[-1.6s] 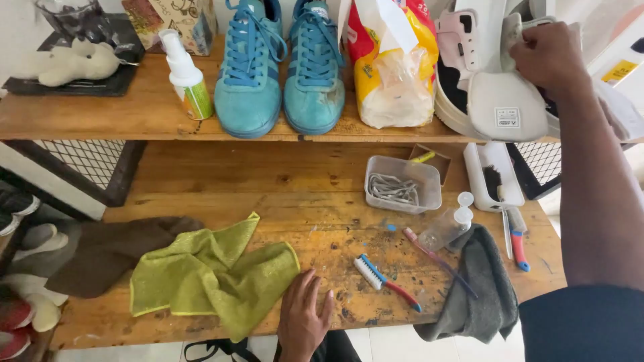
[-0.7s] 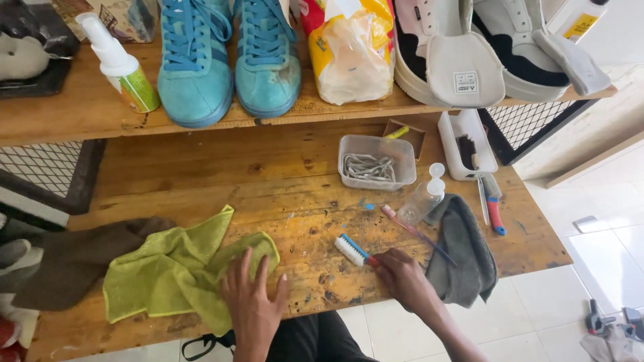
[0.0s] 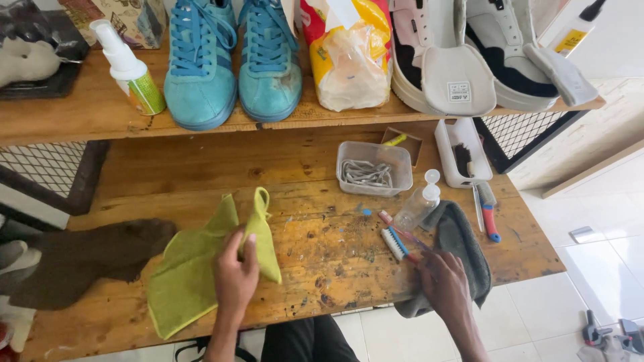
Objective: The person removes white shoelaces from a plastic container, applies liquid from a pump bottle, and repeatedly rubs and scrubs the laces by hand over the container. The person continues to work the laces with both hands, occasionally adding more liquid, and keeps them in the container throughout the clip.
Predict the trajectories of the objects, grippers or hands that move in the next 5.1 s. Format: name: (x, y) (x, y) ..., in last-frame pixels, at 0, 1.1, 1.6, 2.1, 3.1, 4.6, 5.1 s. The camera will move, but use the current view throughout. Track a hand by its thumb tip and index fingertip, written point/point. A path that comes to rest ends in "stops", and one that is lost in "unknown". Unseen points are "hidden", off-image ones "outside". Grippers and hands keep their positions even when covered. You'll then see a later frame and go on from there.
green microfiber cloth: (206, 266) (152, 270) stops
clear plastic container: (374, 169) (340, 211) (323, 262) (322, 264) stops
bunch of white shoelaces: (365, 174) (334, 218) (319, 265) (316, 278) (326, 249) (325, 258) (325, 259)
left hand: (252, 238)/(256, 233) (275, 286)/(238, 258) (325, 319)/(294, 260) (322, 311)/(295, 262) (324, 250)/(324, 238) (316, 273)/(313, 262) (333, 283)/(303, 238)
right hand: (423, 266)/(422, 255) (334, 250)/(331, 247) (329, 310)/(327, 299) (338, 254)/(324, 257) (351, 242)/(332, 220) (307, 234)/(321, 252) (308, 235)/(307, 257)

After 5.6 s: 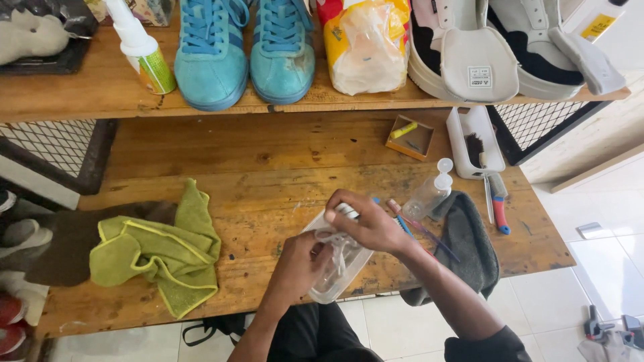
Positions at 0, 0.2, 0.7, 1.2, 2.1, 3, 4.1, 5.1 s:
clear plastic container: (337, 256) (337, 256) (337, 256) (332, 245) (327, 236) stops
bunch of white shoelaces: (339, 233) (335, 233) (340, 224) (329, 222) (334, 206) (319, 235) (330, 231) (341, 215)
left hand: (334, 245)/(335, 249) (327, 237)/(328, 222) (340, 266)/(321, 236) (336, 291)/(300, 221) (302, 237)/(304, 212) (330, 213)/(326, 203) (327, 195)/(345, 221) (333, 228)/(329, 207)
right hand: (327, 214)/(330, 217) (327, 255)/(317, 225) (320, 239)/(327, 228) (315, 223)/(310, 220) (314, 192)/(325, 218) (333, 216)/(335, 171) (347, 207)/(328, 198) (342, 197)/(344, 206)

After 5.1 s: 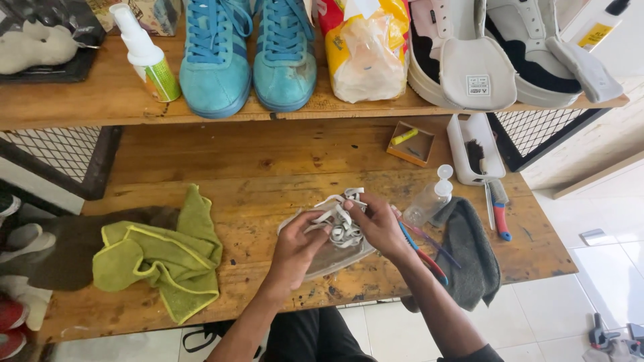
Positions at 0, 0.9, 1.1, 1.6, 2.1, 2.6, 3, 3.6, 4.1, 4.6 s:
bunch of white shoelaces: (340, 220) (330, 237) (334, 237) (324, 245) (330, 247) (338, 252) (341, 254) (346, 255) (346, 255) (339, 254)
clear bottle with white flip cap: (427, 203) (427, 203) (427, 203) (427, 203) (396, 212) (383, 197) (384, 197) (390, 193) (391, 193) (402, 203)
left hand: (333, 233)/(328, 212) (323, 220)/(308, 198) (316, 222)/(340, 201) (322, 228)/(330, 210) (317, 223)/(329, 230) (328, 228)/(338, 223) (334, 231)/(341, 225) (340, 232)/(344, 227) (339, 234)/(346, 229) (330, 231)/(340, 237)
right hand: (341, 202)/(343, 211) (335, 244)/(336, 238) (332, 239)/(336, 244) (425, 211)/(463, 182) (388, 224)/(397, 192) (381, 213)/(356, 208) (378, 215)/(355, 208) (375, 219)/(356, 209) (377, 218)/(357, 210) (393, 221)/(411, 180)

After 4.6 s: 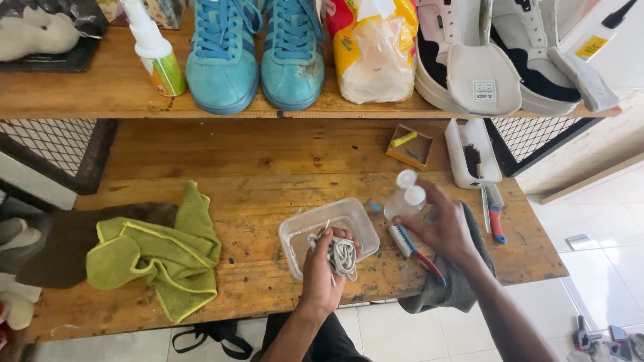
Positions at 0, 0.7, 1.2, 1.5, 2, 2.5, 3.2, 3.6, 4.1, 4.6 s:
bunch of white shoelaces: (340, 254) (339, 251) (331, 241) (342, 231) (336, 238) (328, 222) (336, 215) (342, 214) (327, 229) (326, 218)
clear bottle with white flip cap: (404, 204) (425, 184) (418, 176) stops
left hand: (331, 231)/(341, 237) (326, 228)/(341, 233) (326, 220)/(335, 226) (352, 241)/(349, 232) (334, 246)/(339, 246) (334, 225)/(332, 208) (334, 223)/(322, 197) (335, 243)/(301, 194) (316, 238)/(299, 209) (300, 224)/(296, 206)
right hand: (394, 222)/(412, 182) (418, 188)/(441, 167) (425, 197)/(451, 168) (431, 202)/(460, 175) (429, 209)/(448, 186) (386, 236)/(391, 214) (346, 232)/(328, 202) (337, 220)/(321, 204) (330, 233)/(316, 230) (314, 223)/(320, 221)

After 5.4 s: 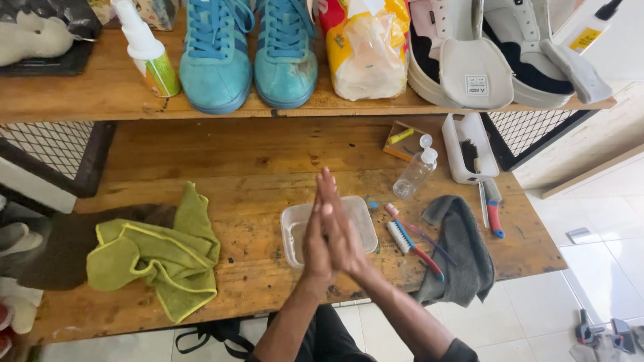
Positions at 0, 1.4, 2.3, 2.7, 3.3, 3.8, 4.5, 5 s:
bunch of white shoelaces: hidden hidden (330, 223) (339, 213) (338, 219) (342, 218) (361, 211) (405, 181)
left hand: (315, 206)/(317, 180) (319, 217)/(312, 193) (310, 228)/(311, 216) (305, 237)/(304, 215) (337, 235)/(336, 222) (311, 230)/(318, 218) (345, 230)/(344, 228) (315, 236)/(312, 238)
right hand: (312, 226)/(302, 193) (312, 209)/(310, 212) (321, 217)/(321, 205) (352, 208)/(344, 195) (342, 207)/(333, 201) (364, 186)/(353, 174) (376, 173)/(369, 157) (420, 132)/(420, 124)

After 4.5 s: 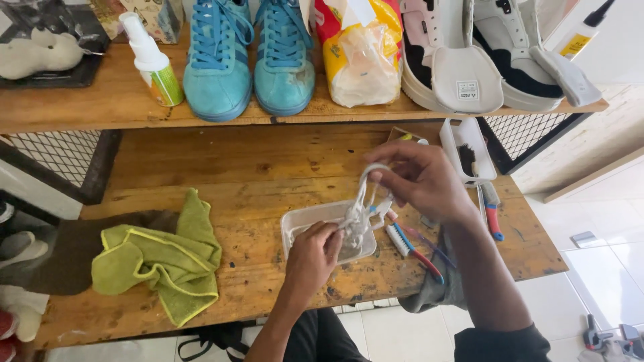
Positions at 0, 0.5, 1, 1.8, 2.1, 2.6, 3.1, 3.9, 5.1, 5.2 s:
bunch of white shoelaces: (359, 213) (402, 184) (379, 165) (339, 223) (350, 213) (330, 226) (322, 227) (321, 218) hidden hidden
left hand: (344, 233)/(343, 231) (315, 239)/(312, 241) (367, 236)/(362, 203) (354, 243)/(332, 188) (357, 229)/(357, 238) (313, 198)/(330, 205) (304, 208)/(311, 184) (305, 213)/(313, 188) (304, 229)/(299, 202) (299, 213)/(323, 191)
right hand: (372, 176)/(365, 161) (414, 136)/(413, 128) (425, 106)/(418, 94) (347, 201)/(342, 197) (365, 180)/(361, 172) (326, 221)/(320, 215) (318, 238)/(322, 232) (328, 222)/(316, 204) (320, 222)/(300, 206) (320, 235)/(296, 224)

